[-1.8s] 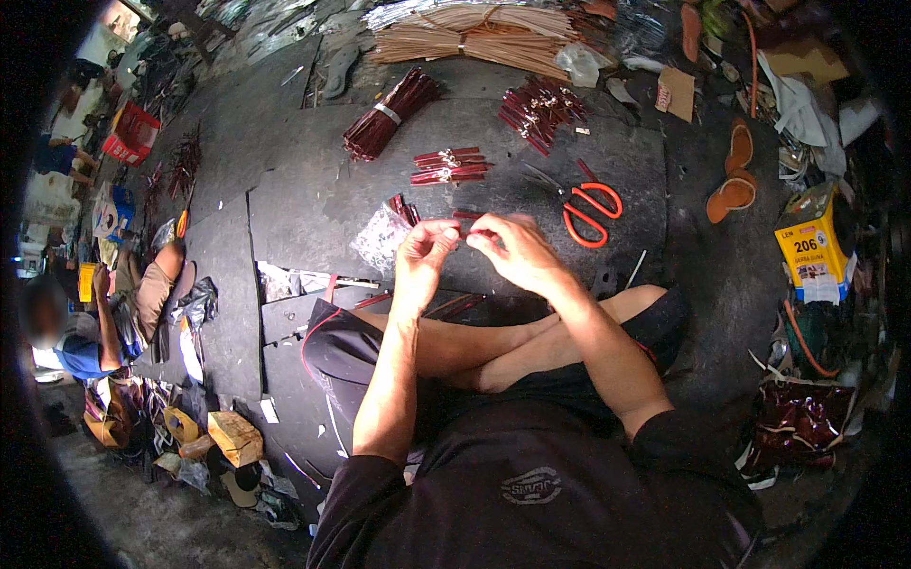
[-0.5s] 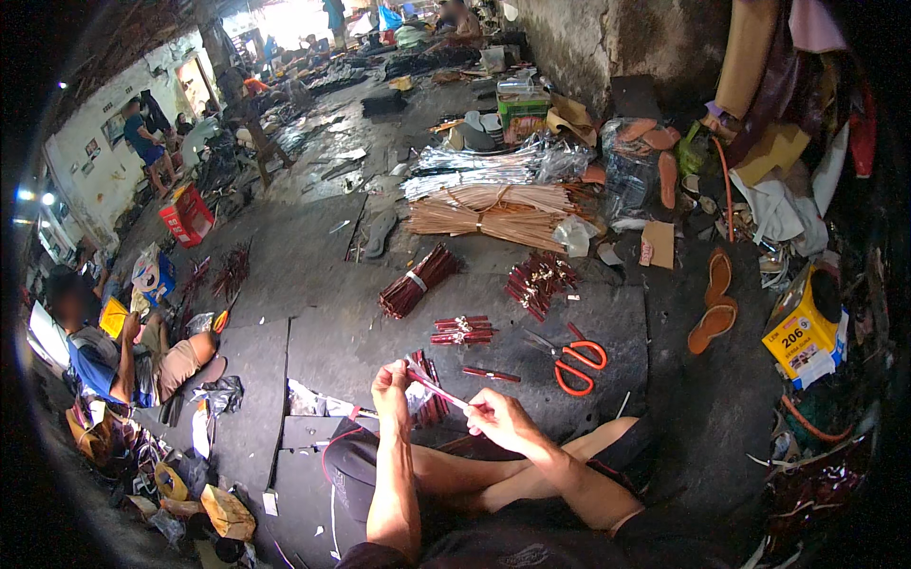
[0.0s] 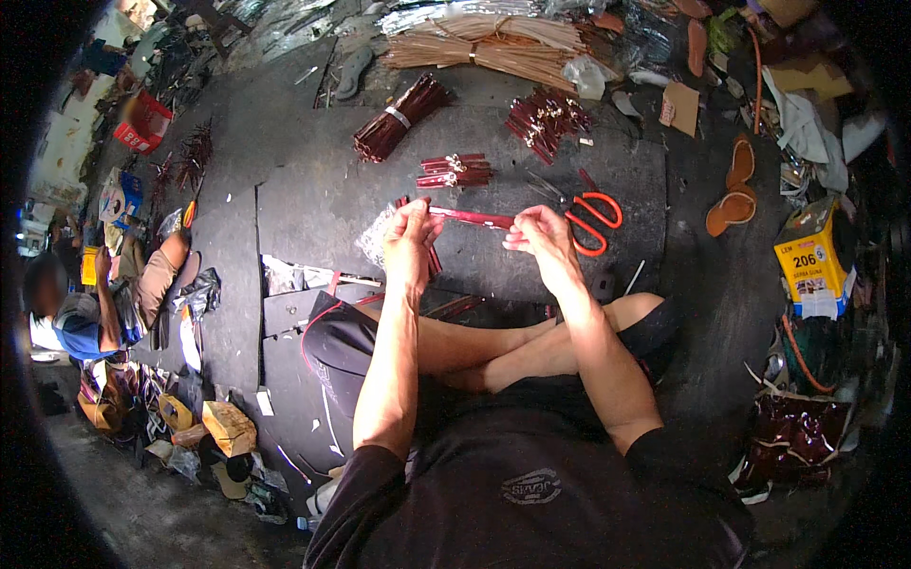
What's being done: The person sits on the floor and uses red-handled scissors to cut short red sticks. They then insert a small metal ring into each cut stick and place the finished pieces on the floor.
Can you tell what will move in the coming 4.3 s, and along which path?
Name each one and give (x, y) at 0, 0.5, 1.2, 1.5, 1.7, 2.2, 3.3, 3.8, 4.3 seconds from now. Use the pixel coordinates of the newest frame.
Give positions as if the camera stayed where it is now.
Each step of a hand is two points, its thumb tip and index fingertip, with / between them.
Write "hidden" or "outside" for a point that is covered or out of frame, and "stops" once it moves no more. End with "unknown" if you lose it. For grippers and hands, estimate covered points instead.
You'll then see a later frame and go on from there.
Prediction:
short glossy red strip: (471, 218) (491, 235) (488, 231) stops
left hand: (414, 205)/(421, 199) (449, 220)/(450, 217) (487, 263)/(481, 235) (481, 266)/(472, 235) (476, 263)/(467, 234) (478, 261)/(468, 233) (496, 266)/(475, 231) (496, 266)/(477, 230) unknown
right hand: (522, 218)/(519, 219) (530, 239)/(527, 244) (524, 228)/(526, 233) (524, 230)/(526, 235) (526, 227)/(529, 232) (525, 228)/(530, 231) (521, 232)/(515, 226) stops

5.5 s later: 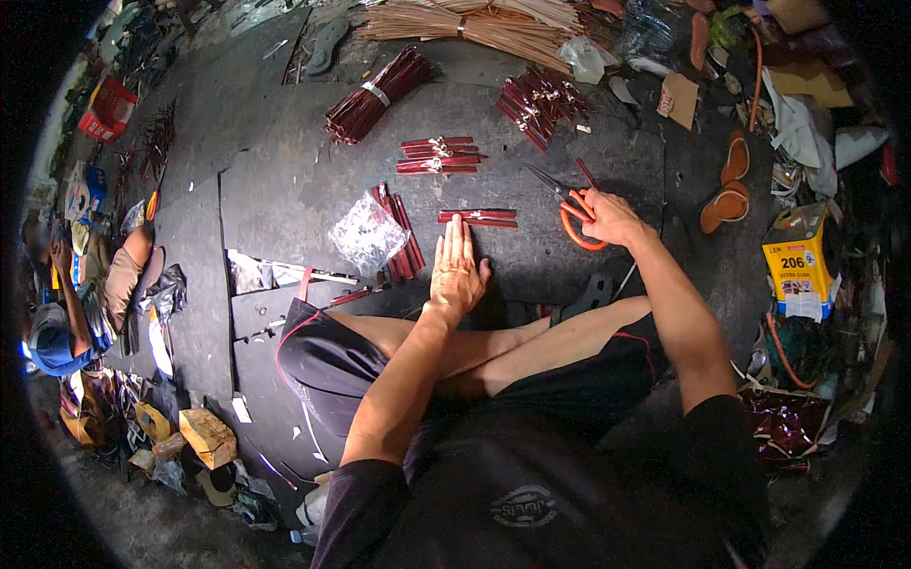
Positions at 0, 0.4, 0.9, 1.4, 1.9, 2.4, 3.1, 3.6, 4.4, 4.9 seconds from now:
red-handled scissors: (574, 208) (556, 231) (528, 259) (525, 257) (525, 257) (520, 236) (508, 246) (525, 280) (542, 272) (535, 273)
short glossy red strip: (481, 223) (479, 218) (477, 217) (472, 216) (467, 215) (461, 214) (461, 214) (470, 234) (476, 233) (477, 234)
right hand: (585, 228)/(593, 203) (555, 206)/(544, 249) (536, 214)/(514, 286) (531, 215)/(511, 285) (532, 212)/(510, 284) (522, 179)/(511, 270) (494, 200)/(505, 276) (529, 237)/(520, 309) (551, 227)/(529, 302) (544, 226)/(526, 303)

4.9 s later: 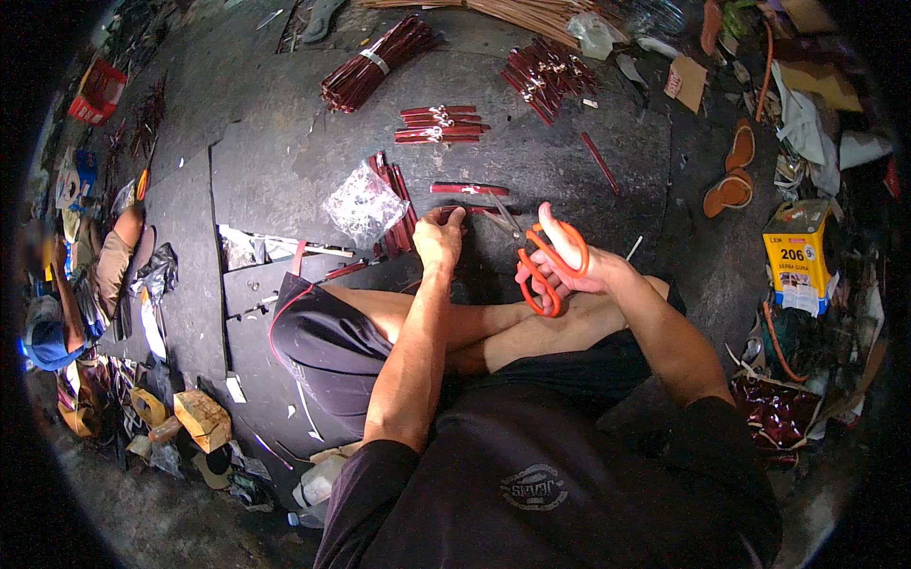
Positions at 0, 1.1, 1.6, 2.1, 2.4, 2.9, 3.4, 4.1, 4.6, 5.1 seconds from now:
red-handled scissors: (538, 253) (537, 251) (529, 253) (532, 257) (534, 215) (514, 196) (536, 241) (584, 193) (587, 188) (580, 235)
short glossy red strip: (478, 211) (481, 209) (479, 209) (478, 210) (476, 210) (470, 211) (470, 211) (418, 182) (424, 195) (467, 209)
left hand: (461, 209)/(453, 213) (461, 208)/(452, 214) (487, 238)/(471, 207) (496, 254)/(476, 213) (502, 253)/(482, 225) (520, 216)/(541, 224) (490, 236)/(498, 240) (395, 180)/(408, 180) (404, 193)/(414, 192) (458, 203)/(459, 206)
right hand: (549, 205)/(528, 283) (534, 206)/(535, 279) (529, 211)/(528, 283) (520, 224)/(531, 282) (521, 160)/(541, 256) (495, 149)/(532, 241) (527, 196)/(538, 275) (559, 203)/(596, 189) (564, 196)/(602, 174) (593, 181)/(565, 246)

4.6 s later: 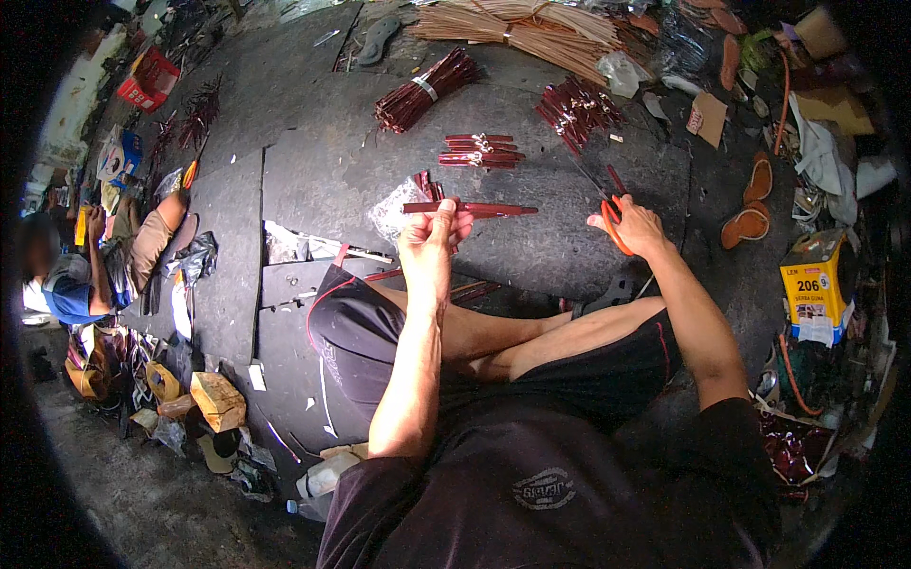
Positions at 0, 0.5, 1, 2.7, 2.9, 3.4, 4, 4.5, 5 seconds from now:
red-handled scissors: (609, 213) (599, 247) (592, 215) (599, 211) stops
short glossy red strip: (464, 208) (501, 229) (480, 216) (502, 252) (518, 282) (523, 287) (521, 279) (514, 282) (514, 284)
small metal ring: hidden hidden hidden (510, 232) (532, 265) (540, 272) (535, 258) (522, 257) (521, 262)
left hand: (447, 204)/(456, 205) (493, 222)/(494, 226) (473, 210)/(471, 216) (499, 229)/(510, 240) (518, 259)/(531, 258) (518, 262)/(537, 255) (518, 249)/(534, 242) (510, 255)/(525, 251) (505, 260)/(515, 258)
right hand: (589, 223)/(625, 205) (612, 205)/(587, 266) (589, 227)/(609, 201) (522, 253)/(527, 207) (538, 289)/(529, 235) (552, 290)/(556, 240) (555, 266)/(551, 241) (541, 273)/(536, 247) (535, 266)/(530, 245)

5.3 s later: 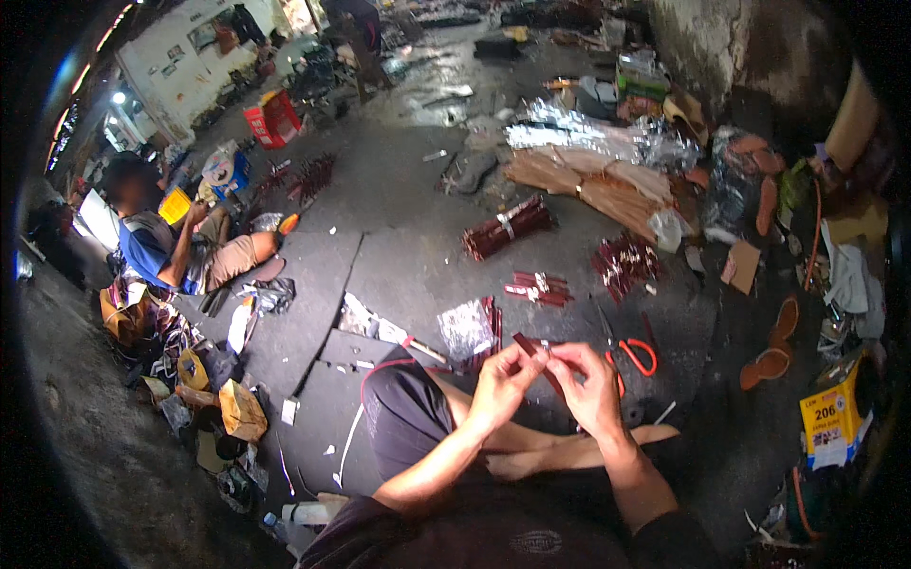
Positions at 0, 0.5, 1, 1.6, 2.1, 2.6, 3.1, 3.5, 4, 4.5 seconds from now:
short glossy red strip: (541, 363) (531, 340) (533, 344) (538, 346) (548, 345) (543, 351) stops
left hand: (543, 354)/(544, 361) (512, 339)/(525, 335) (521, 345)/(535, 349) (529, 352)/(537, 342) (546, 365)/(540, 342) (537, 363)/(536, 343) (539, 366)/(542, 342) (535, 365)/(541, 342) (531, 356)/(528, 343) (535, 362)/(531, 349)

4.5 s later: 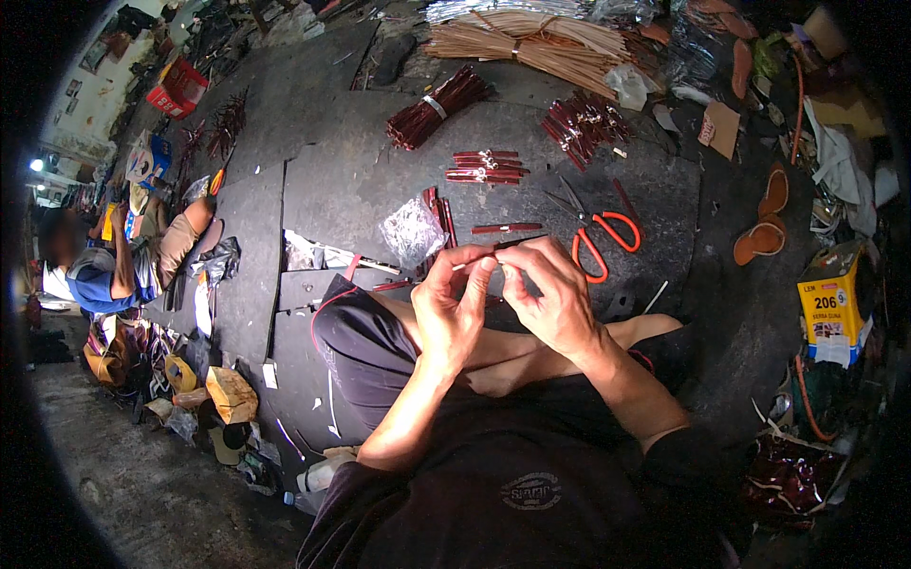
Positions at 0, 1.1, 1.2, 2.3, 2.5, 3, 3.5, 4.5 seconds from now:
short glossy red strip: (494, 250) (495, 245) (495, 245) (499, 258) (504, 263) (506, 272) (498, 262) (496, 254)
small metal ring: (495, 256) (496, 259) (496, 259) (505, 262) (506, 266) (508, 273) (509, 265) (505, 255)
right hand: (513, 265)/(509, 251) (512, 268)/(511, 250) (512, 269)/(510, 250) (515, 264)/(522, 239) (517, 279)/(520, 256) (523, 284)/(518, 267) (537, 258)/(523, 249) (524, 270)/(529, 247)

